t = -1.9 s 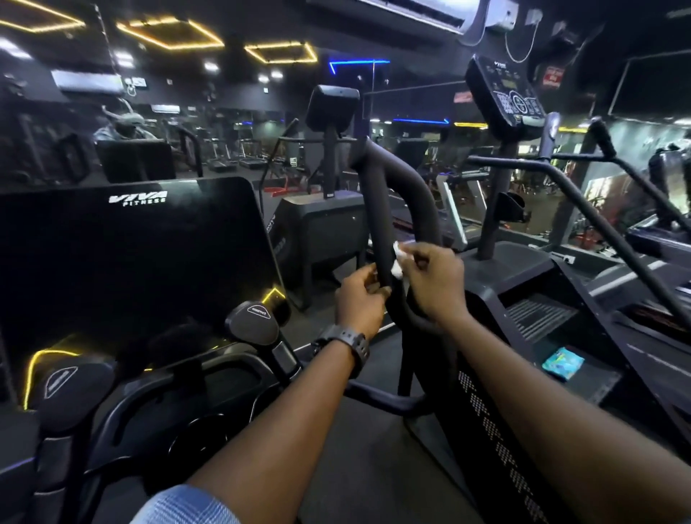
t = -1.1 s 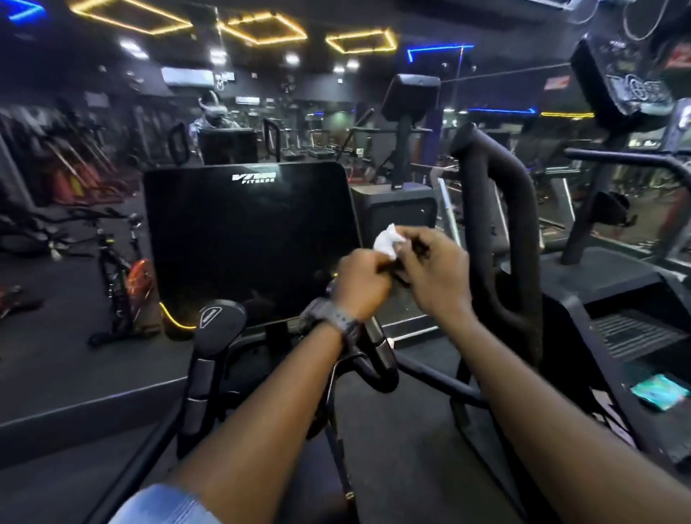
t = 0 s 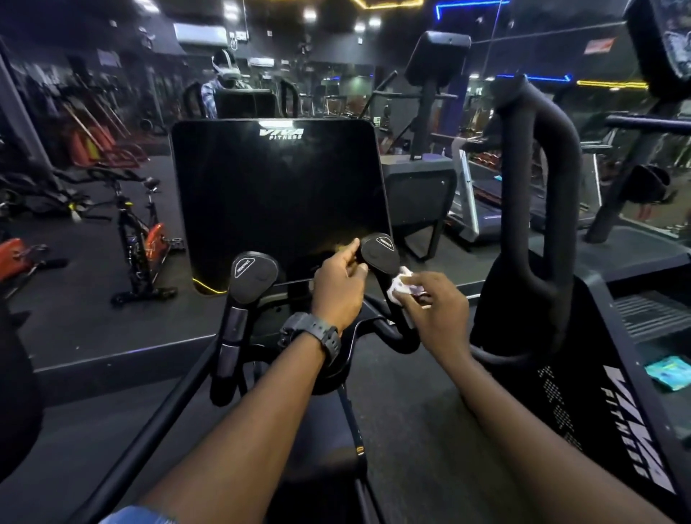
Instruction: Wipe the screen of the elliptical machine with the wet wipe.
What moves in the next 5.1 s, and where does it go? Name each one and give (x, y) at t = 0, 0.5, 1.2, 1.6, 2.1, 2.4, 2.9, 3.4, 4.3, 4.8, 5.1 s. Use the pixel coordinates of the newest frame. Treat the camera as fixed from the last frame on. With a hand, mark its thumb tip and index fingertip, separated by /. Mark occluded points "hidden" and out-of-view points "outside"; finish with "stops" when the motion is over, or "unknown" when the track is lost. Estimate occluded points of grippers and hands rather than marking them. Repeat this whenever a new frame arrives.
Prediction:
white wet wipe: (402, 287) (402, 302) (409, 311) (411, 309) (406, 301) (399, 292) (408, 281) (403, 298) (400, 342) (379, 226) (403, 253)
left hand: (363, 263)/(355, 238) (367, 272)/(351, 239) (379, 288)/(351, 244) (408, 318)/(402, 314) (376, 302)/(377, 294) (379, 299)/(377, 293) (370, 314)/(373, 305) (356, 356)/(355, 346) (356, 365)/(355, 350) (355, 363)/(357, 348) (337, 363)/(339, 353)
right hand: (400, 294)/(406, 280) (397, 306)/(413, 276) (387, 312)/(406, 284) (407, 326)/(424, 272) (428, 302)/(425, 293) (414, 291)/(416, 280) (397, 294)/(396, 279) (419, 289)/(390, 288) (443, 318)/(397, 324) (406, 236)/(375, 241) (394, 280)/(386, 279)

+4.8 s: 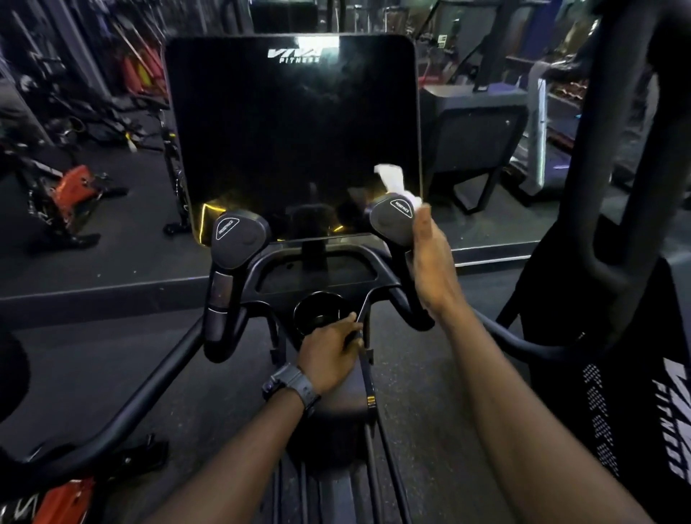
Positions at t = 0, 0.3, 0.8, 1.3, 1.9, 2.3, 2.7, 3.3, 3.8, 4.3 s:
white wet wipe: (394, 186) (423, 222) (357, 293) (356, 276) (341, 276) (354, 263) (350, 257) (336, 265) (344, 258) (378, 259)
left hand: (358, 337)/(364, 320) (339, 333)/(344, 322) (320, 328)/(305, 293) (320, 316)/(314, 282) (308, 287)/(315, 278) (312, 272)/(316, 270) (319, 269)/(319, 267) stops
right hand: (423, 204)/(392, 203) (406, 256)/(401, 250) (368, 319)/(359, 295) (336, 296)/(359, 273) (335, 296)/(345, 274) (341, 285)/(359, 260) (327, 280)/(352, 254) (318, 283)/(337, 278) (318, 271)/(335, 252) (338, 275)/(386, 261)

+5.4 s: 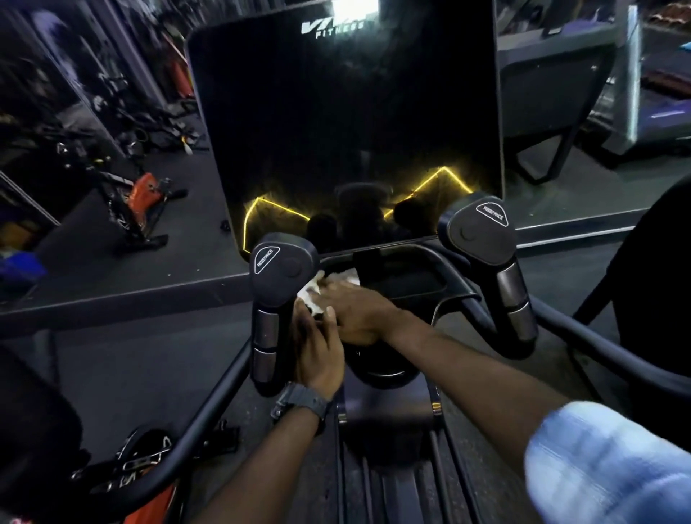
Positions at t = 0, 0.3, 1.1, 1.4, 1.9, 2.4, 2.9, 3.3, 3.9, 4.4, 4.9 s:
white wet wipe: (322, 290) (318, 295) (327, 282) (340, 294) (430, 278) (359, 287) (399, 353) (434, 374) (385, 347) (367, 342) (248, 286)
left hand: (325, 312)/(296, 301) (326, 307)/(295, 294) (316, 307)/(294, 297) (310, 307)/(295, 297) (329, 310)/(314, 298) (316, 316)/(310, 302) (345, 329)/(339, 312) (365, 355)/(356, 329) (354, 355)/(359, 336) (343, 345)/(351, 313) (182, 346)/(202, 294)
right hand: (320, 319)/(311, 290) (324, 328)/(313, 309) (318, 285)/(312, 274) (355, 313)/(340, 287) (396, 300)/(422, 279) (339, 318)/(348, 288) (404, 399)/(397, 352) (408, 365)/(403, 350) (366, 415)/(383, 353) (381, 343)/(367, 328) (272, 349)/(273, 302)

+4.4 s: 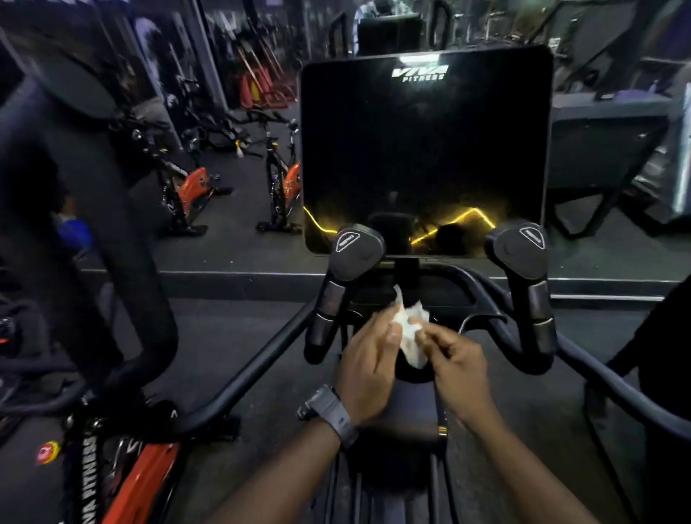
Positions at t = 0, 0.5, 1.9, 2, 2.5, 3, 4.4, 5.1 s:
white wet wipe: (409, 330) (326, 263) (352, 251) (349, 229) (325, 257) (306, 342) (336, 207) (364, 199)
left hand: (394, 323)/(399, 304) (286, 291)/(296, 260) (254, 296)/(303, 290) (255, 295)/(305, 287) (253, 293)/(308, 279) (261, 303)/(310, 298) (238, 278)/(307, 259) (288, 219)/(351, 219)
right hand: (419, 335)/(410, 319) (337, 315)/(341, 280) (405, 246)/(363, 236) (414, 240)/(351, 231) (390, 268)/(334, 256) (279, 367)/(309, 333) (312, 264)/(367, 212) (325, 270)/(356, 207)

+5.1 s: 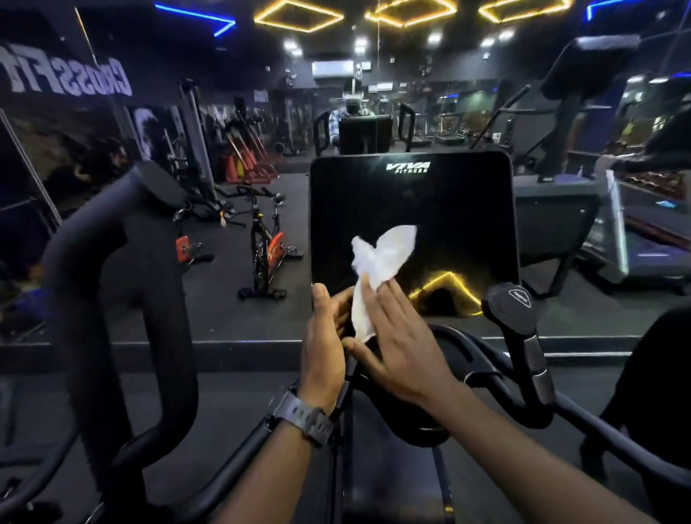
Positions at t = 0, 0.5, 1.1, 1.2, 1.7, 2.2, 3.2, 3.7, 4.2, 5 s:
white wet wipe: (378, 267) (408, 206) (338, 156) (326, 173) (305, 282) (308, 233) (412, 308) (433, 303) (452, 312) (515, 249)
left hand: (318, 285)/(366, 284) (368, 229)/(387, 239) (384, 242)/(389, 240) (382, 242)/(388, 239) (374, 249)/(392, 257) (280, 278)/(298, 284) (291, 271)/(309, 280) (343, 251)/(346, 248) (486, 252)/(471, 248) (465, 249)/(467, 227)
right hand: (347, 330)/(368, 274) (408, 198)/(386, 179) (341, 204)/(329, 172) (328, 223)/(317, 194) (343, 297)/(321, 292) (325, 255)/(309, 240) (439, 327)/(412, 310) (446, 324)/(424, 304) (498, 328)/(487, 329) (478, 288)/(501, 251)

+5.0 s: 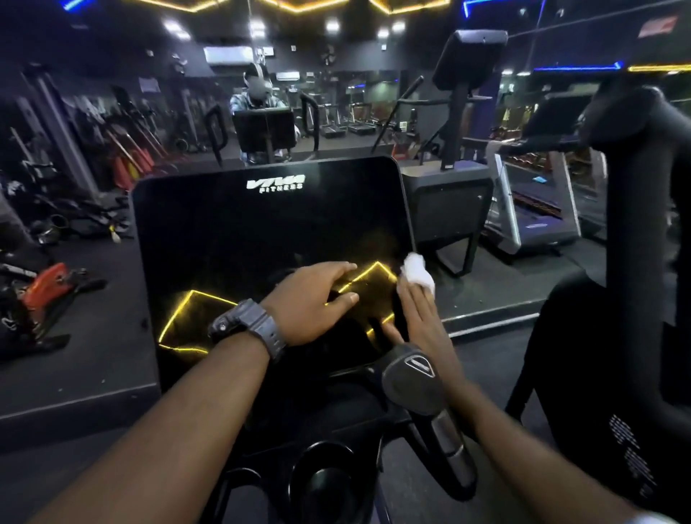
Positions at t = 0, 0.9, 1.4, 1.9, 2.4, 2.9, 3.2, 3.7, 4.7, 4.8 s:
white wet wipe: (418, 273) (384, 228) (378, 218) (305, 323) (303, 241) (247, 280) (232, 194) (137, 199) (274, 171) (336, 154)
left hand: (357, 292)/(357, 259) (340, 266)/(335, 238) (309, 275)/(324, 242) (278, 271)/(280, 237) (210, 311)/(222, 266) (199, 322)/(207, 271) (187, 308)/(193, 254) (175, 275)/(156, 210) (283, 236)/(267, 182) (290, 244)/(271, 191)
right hand: (384, 324)/(403, 278) (365, 275)/(370, 235) (355, 272)/(367, 231) (326, 373)/(304, 334) (319, 290)/(303, 250) (269, 353)/(245, 302) (235, 273)/(229, 216) (148, 237)/(131, 204) (272, 216)/(269, 189) (319, 198)/(327, 165)

